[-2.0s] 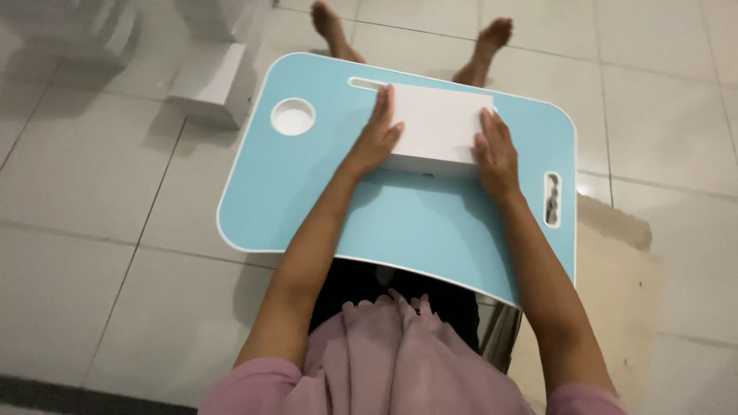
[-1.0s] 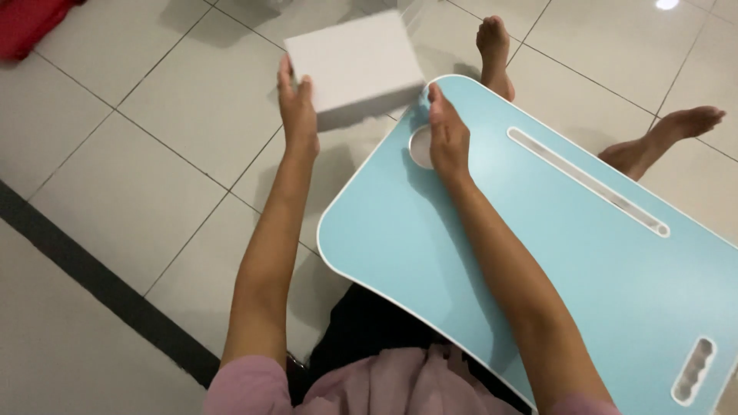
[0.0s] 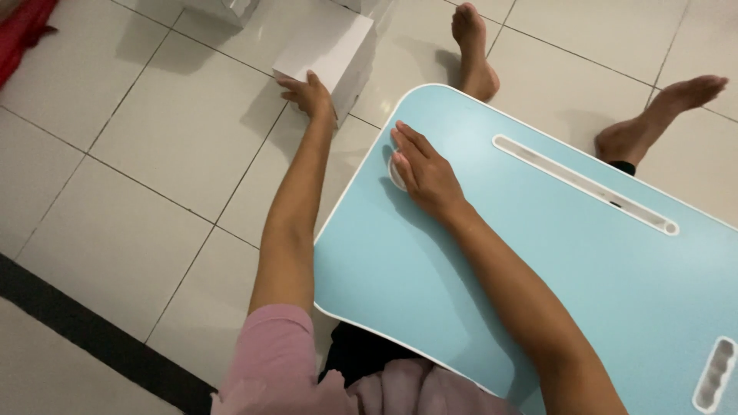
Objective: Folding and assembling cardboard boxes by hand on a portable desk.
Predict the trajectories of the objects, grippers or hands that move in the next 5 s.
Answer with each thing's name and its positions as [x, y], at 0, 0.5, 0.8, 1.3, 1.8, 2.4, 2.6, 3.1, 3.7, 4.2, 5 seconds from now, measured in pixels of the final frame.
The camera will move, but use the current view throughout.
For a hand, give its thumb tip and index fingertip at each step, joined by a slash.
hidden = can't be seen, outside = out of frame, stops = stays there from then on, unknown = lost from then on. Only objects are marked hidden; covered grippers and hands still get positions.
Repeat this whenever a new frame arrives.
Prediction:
white assembled cardboard box: [326, 52] [343, 91] stops
brown and white foldable cardboard box blank: outside outside outside outside outside outside outside [645, 337] [568, 292] [575, 294] [591, 312]
left hand: [308, 75]/[278, 81] [424, 158]/[429, 125] [539, 236]/[554, 199] [686, 393]/[715, 355] [689, 386]/[717, 350] [685, 375]/[710, 342] [679, 369]/outside [564, 207]/[564, 160] [536, 248]/[546, 208] [486, 380]/[520, 321] [471, 343]/[480, 314]
right hand: [396, 157]/[392, 132] [433, 177]/[444, 146] [595, 236]/[606, 216] [652, 381]/[691, 382] [636, 368]/[666, 372] outside outside [542, 243]/[537, 222] [570, 240]/[582, 209] [543, 387]/[556, 334] [602, 398]/[595, 387]

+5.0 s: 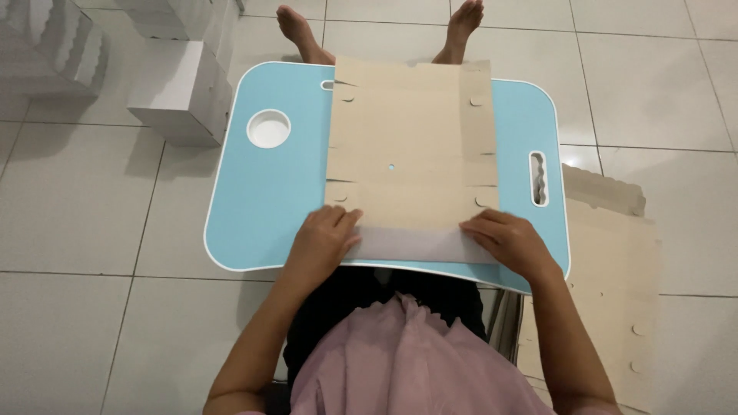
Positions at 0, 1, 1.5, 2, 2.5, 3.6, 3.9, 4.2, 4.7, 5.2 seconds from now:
brown and white foldable cardboard box blank: [412, 161] [413, 161] [410, 184] [411, 151] [415, 142] [411, 139] [414, 156] stops
left hand: [361, 239]/[359, 213] [380, 272]/[381, 219] [338, 270]/[349, 251] [340, 158]/[318, 126] [414, 185]/[412, 151] [368, 119]/[355, 107] [373, 116]/[373, 106] [409, 142]/[404, 119] [388, 135]/[379, 107] [376, 141]/[367, 113]
right hand: [470, 234]/[462, 228] [402, 292]/[415, 233] [490, 279]/[481, 265] [477, 135]/[497, 114] [438, 150]/[434, 130] [442, 80]/[452, 80] [442, 101]/[451, 114] [425, 132]/[425, 126] [450, 131]/[471, 111] [452, 129]/[472, 111]

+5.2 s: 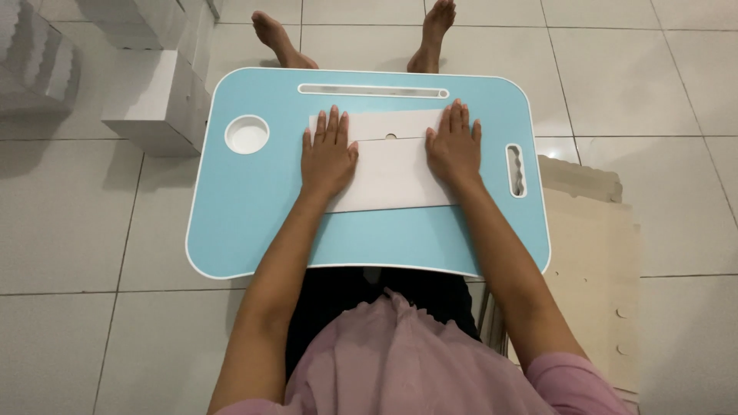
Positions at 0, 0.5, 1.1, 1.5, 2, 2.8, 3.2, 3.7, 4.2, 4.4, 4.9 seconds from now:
brown and white foldable cardboard box blank: [392, 159] [388, 161] [389, 150] [385, 148] [389, 153] [390, 159] [372, 148] [372, 150] [375, 158] [382, 157] [382, 152]
left hand: [353, 143]/[343, 115] [351, 142]/[342, 114] [353, 149]/[345, 120] [349, 148]/[342, 122] [365, 158]/[347, 125] [372, 245]/[359, 220] [367, 226]/[363, 195] [313, 232]/[309, 198] [315, 232]/[317, 246] [343, 243]/[345, 251] [411, 281]/[422, 226]
right hand: [428, 128]/[448, 109] [405, 137]/[424, 111] [396, 119]/[423, 97] [422, 143]/[433, 117] [418, 149]/[431, 133] [421, 248]/[429, 228] [406, 231]/[404, 201] [449, 220]/[437, 192] [470, 230]/[465, 236] [446, 242]/[465, 212] [453, 233]/[438, 221]

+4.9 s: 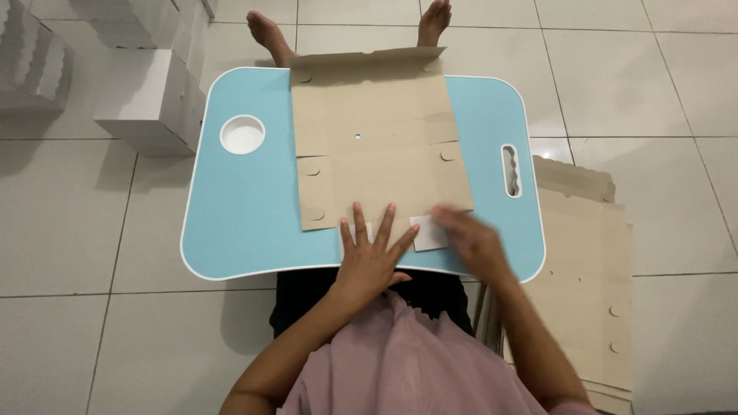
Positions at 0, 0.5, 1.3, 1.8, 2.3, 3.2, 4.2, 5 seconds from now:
brown and white foldable cardboard box blank: [378, 150] [377, 148] [371, 149] [371, 148] [379, 143] [380, 189] [382, 188] [386, 190]
left hand: [407, 278]/[418, 224] [397, 275]/[416, 224] [380, 241]/[379, 199] [308, 180]/[302, 149] [386, 152]/[382, 124] [404, 210]/[407, 180] [276, 121]/[279, 90] [365, 110]/[358, 84]
right hand: [449, 230]/[434, 218] [466, 149]/[462, 127] [395, 165]/[408, 135] [395, 164]/[408, 134] [395, 163]/[409, 134] [461, 91]/[465, 75] [398, 114]/[415, 89] [393, 106]/[408, 84]

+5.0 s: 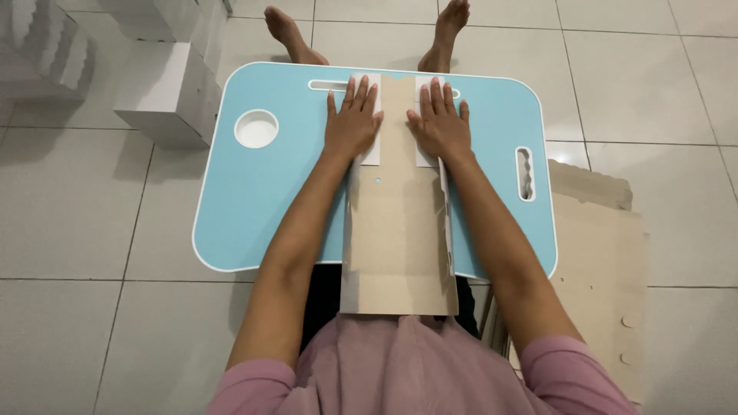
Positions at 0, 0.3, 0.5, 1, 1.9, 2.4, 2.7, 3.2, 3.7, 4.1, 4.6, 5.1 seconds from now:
brown and white foldable cardboard box blank: [398, 194] [399, 192] [400, 196] [394, 163] [395, 163] [398, 164] [390, 158] [377, 147] [377, 145] [387, 147] [419, 150] [427, 153]
left hand: [380, 112]/[374, 86] [331, 173]/[329, 143] [375, 244]/[367, 205] [372, 214]/[361, 174] [362, 249]/[361, 232] [334, 229]/[334, 208] [426, 267]/[421, 242] [400, 236]/[403, 217] [407, 236]/[410, 219] [427, 242]/[428, 228] [385, 216]/[386, 192] [390, 237]/[382, 200]
right hand: [409, 110]/[425, 87] [468, 177]/[466, 144] [427, 246]/[436, 205] [447, 206]/[442, 170] [439, 257]/[432, 245] [460, 224]/[468, 244] [441, 224]/[442, 241] [428, 229]/[428, 206] [427, 225]/[429, 217] [427, 222]/[421, 226] [470, 210]/[486, 198] [411, 253]/[411, 239]

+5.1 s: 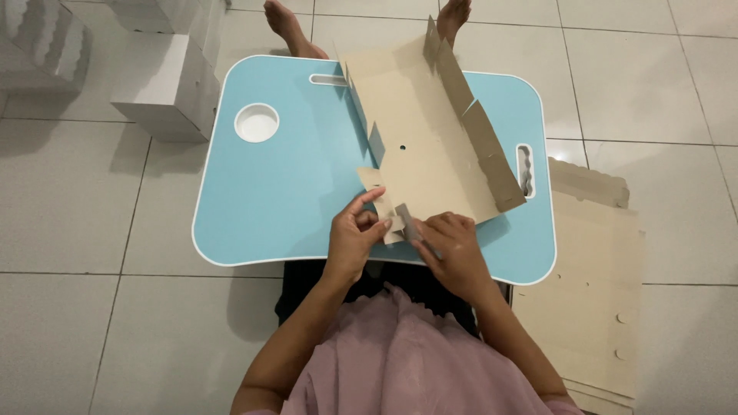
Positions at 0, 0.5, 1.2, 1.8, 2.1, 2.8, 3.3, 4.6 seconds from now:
brown and white foldable cardboard box blank: [427, 141] [426, 137] [402, 135] [389, 128] [388, 127] [380, 131] [386, 134] [402, 134]
left hand: [390, 224]/[382, 188] [400, 214]/[384, 178] [347, 202]/[342, 165] [463, 118]/[456, 110] [421, 98]/[437, 88] [424, 151]/[433, 127] [441, 165]/[449, 139] [352, 162]/[339, 147]
right hand: [411, 239]/[411, 226] [411, 229]/[410, 208] [373, 227]/[373, 218] [444, 149]/[451, 169] [459, 140]/[457, 155] [452, 131]/[447, 150] [442, 134]/[447, 141] [370, 162]/[370, 130]

